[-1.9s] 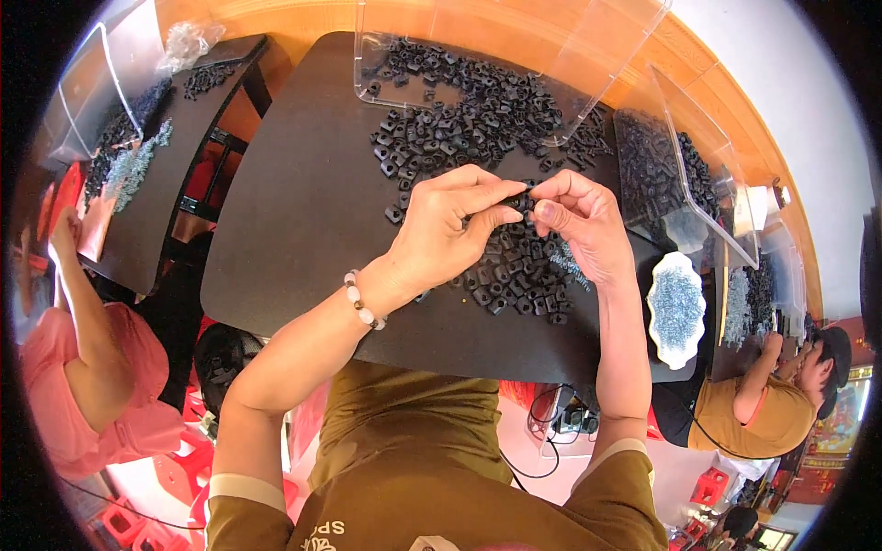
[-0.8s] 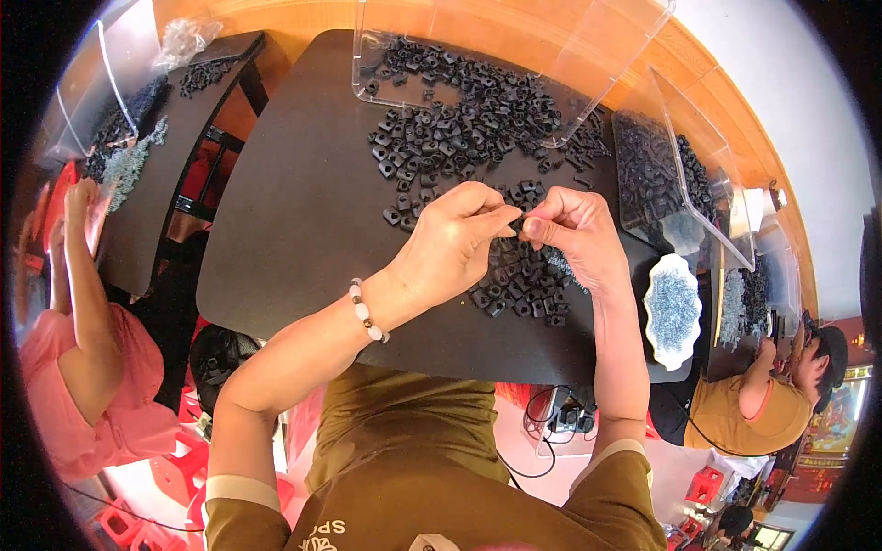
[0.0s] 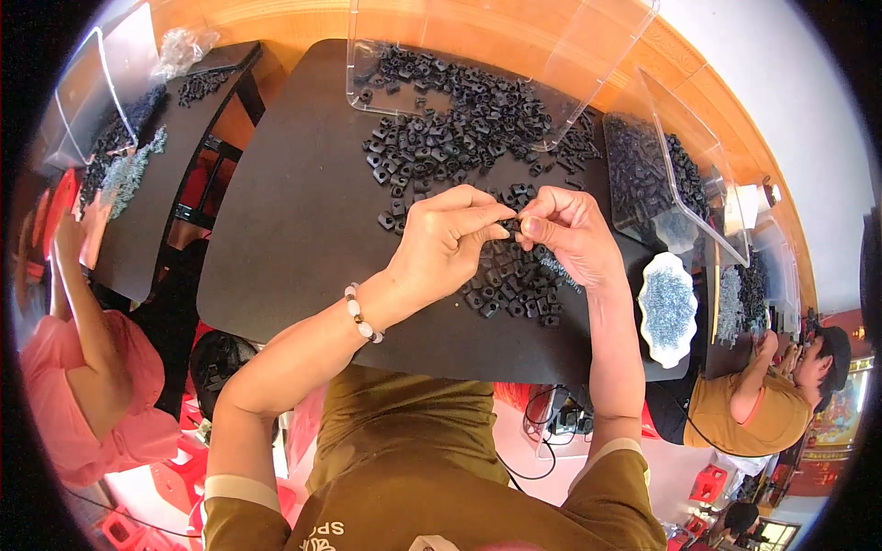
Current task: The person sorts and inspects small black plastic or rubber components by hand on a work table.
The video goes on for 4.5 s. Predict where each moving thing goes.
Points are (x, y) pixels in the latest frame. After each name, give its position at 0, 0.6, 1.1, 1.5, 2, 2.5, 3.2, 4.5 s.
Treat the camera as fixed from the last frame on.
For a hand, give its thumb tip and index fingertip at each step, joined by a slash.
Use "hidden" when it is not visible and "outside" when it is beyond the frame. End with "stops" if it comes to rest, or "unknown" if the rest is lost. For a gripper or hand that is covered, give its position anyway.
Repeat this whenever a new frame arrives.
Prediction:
small black plastic cord lock: (511, 226) (504, 217) (512, 221) (510, 223) (505, 197) (514, 207) (659, 157) hidden
left hand: (481, 229)/(507, 214) (476, 223)/(508, 205) (491, 226)/(523, 205) (494, 228)/(527, 208) (495, 212)/(506, 177) (504, 228)/(513, 189) (474, 198)/(490, 177) (495, 217)/(503, 200)
right hand: (521, 223)/(529, 228) (512, 216)/(518, 221) (524, 220)/(494, 213) (522, 222)/(490, 219) (552, 186)/(515, 188) (527, 205)/(523, 204) (656, 168)/(660, 159) (543, 213)/(545, 206)

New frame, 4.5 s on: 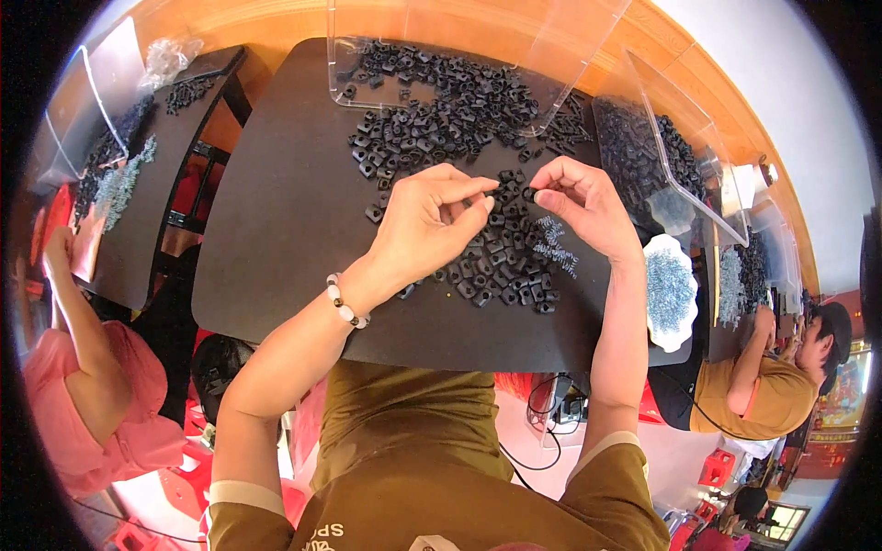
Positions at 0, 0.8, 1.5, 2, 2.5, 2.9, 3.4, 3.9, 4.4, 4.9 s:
small black plastic plunger: (491, 193) (470, 167) (453, 143) (477, 165) (477, 171) (495, 196) (499, 200) (492, 195) (497, 201) (505, 213)
small metal spring: hidden hidden hidden hidden (543, 216) (524, 186) (503, 190) stops
left hand: (485, 205)/(492, 188) (460, 161)/(469, 156) (456, 154)/(458, 141) (475, 178)/(472, 167) (472, 179)/(471, 175) (489, 197)/(493, 195) (486, 197)/(499, 200) (477, 186)/(494, 207) (490, 191)/(498, 204) (494, 218)/(508, 222)
right hand: (534, 199)/(536, 192) (535, 253)/(527, 232) (628, 415)/(610, 409) (553, 221)/(551, 211) (545, 205)/(549, 203) (528, 176)/(521, 175) (511, 187)/(505, 175) (505, 198)/(500, 177) (500, 205)/(502, 191) (498, 229)/(507, 207)

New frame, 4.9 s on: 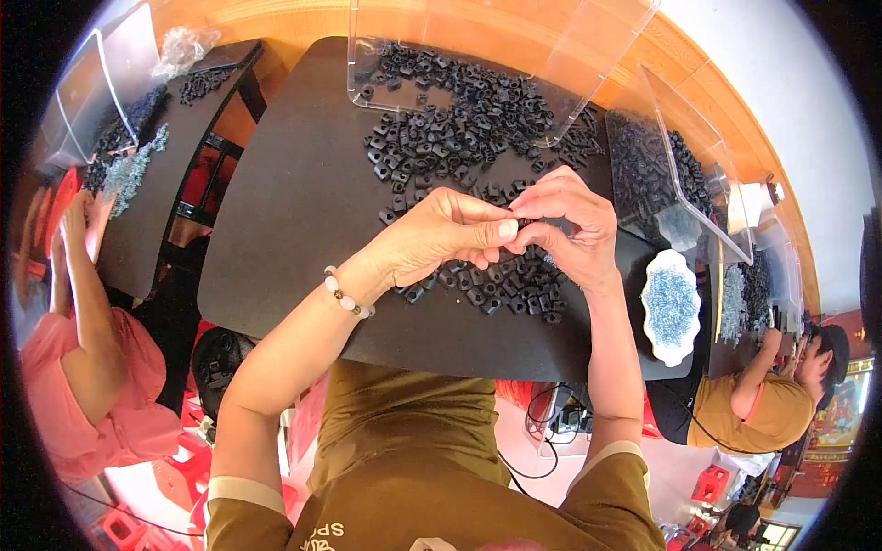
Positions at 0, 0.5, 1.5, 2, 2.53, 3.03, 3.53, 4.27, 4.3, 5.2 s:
small black plastic plunger: (521, 223) (519, 202) hidden hidden hidden hidden hidden (470, 137) (469, 137) (466, 150)
small black plastic cord lock: hidden hidden hidden hidden hidden (432, 143) (464, 166) (468, 188) (468, 188) (462, 202)
left hand: (511, 228)/(523, 232) (513, 213)/(518, 210) (472, 153)/(478, 157) (364, 98)/(387, 100) (349, 95)/(371, 98) (385, 99)/(402, 103) (454, 136)/(459, 142) (465, 147)/(461, 135) (465, 148)/(461, 134) (461, 162)/(465, 139)
right hand: (514, 239)/(524, 217) (524, 211)/(524, 191) (423, 139)/(427, 134) (449, 127)/(454, 120) (422, 149)/(417, 139) (438, 150)/(441, 136) (479, 167)/(483, 161) (476, 192)/(468, 178) (475, 193)/(468, 178) (455, 221)/(469, 198)

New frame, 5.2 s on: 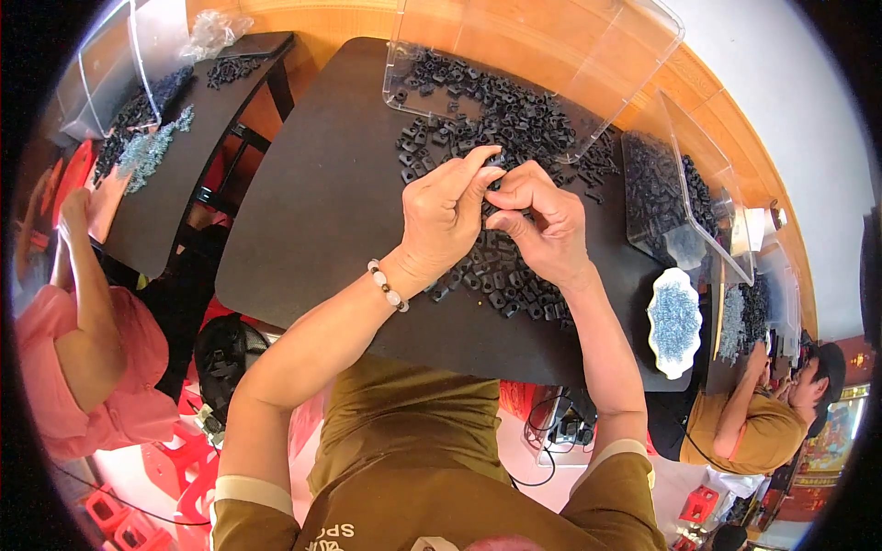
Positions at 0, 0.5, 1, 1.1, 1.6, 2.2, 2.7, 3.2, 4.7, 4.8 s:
small black plastic plunger: (496, 160) (493, 148) (498, 152) (498, 151) (503, 158) (529, 207) (528, 206) (518, 176) (503, 158) (503, 159)
small metal spring: hidden hidden hidden hidden hidden (533, 208) (532, 206) (522, 174) (505, 157) (506, 158)
small black plastic cord lock: (489, 208) (501, 186) (699, 171) (690, 163) hidden hidden hidden hidden hidden hidden
left hand: (491, 171)/(496, 149) (491, 159)/(491, 143) (498, 166)/(495, 147) (498, 167)/(495, 148) (504, 172)/(503, 160) (529, 220)/(533, 203) (528, 222)/(532, 202) (513, 187)/(519, 177) (498, 164)/(500, 161) (501, 166)/(502, 162)
right hand: (481, 225)/(495, 205) (503, 199)/(511, 183) (702, 172)/(708, 170) (693, 171)/(699, 167) (576, 220)/(577, 216) (566, 241)/(567, 234) (562, 233)/(563, 229) (559, 224)/(557, 215) (524, 200)/(520, 192) (530, 195)/(526, 192)

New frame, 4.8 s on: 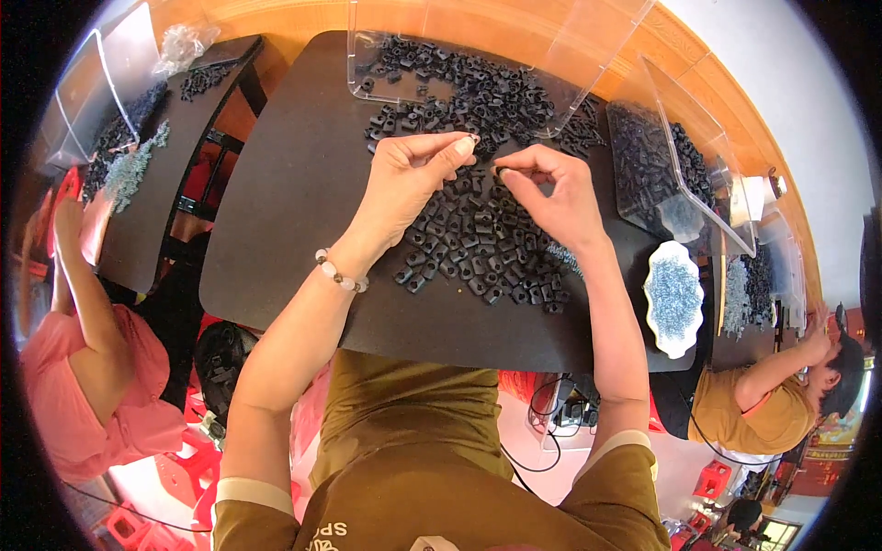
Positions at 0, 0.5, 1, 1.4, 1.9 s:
small black plastic plunger: (474, 139) (489, 153) (497, 157) (506, 178) (511, 185)
small metal spring: (477, 138) (493, 152) (502, 153) hidden hidden
small black plastic housing: (498, 172) (544, 162) (516, 161) (520, 178) (521, 186)
left hand: (470, 146)/(474, 142) (481, 157)/(489, 157) (494, 160)/(504, 155) (504, 192)/(505, 171) (503, 197)/(507, 174)
right hand: (507, 174)/(503, 171) (553, 157)/(536, 158) (538, 167)/(525, 162) (538, 177)/(528, 177) (536, 183)/(528, 184)

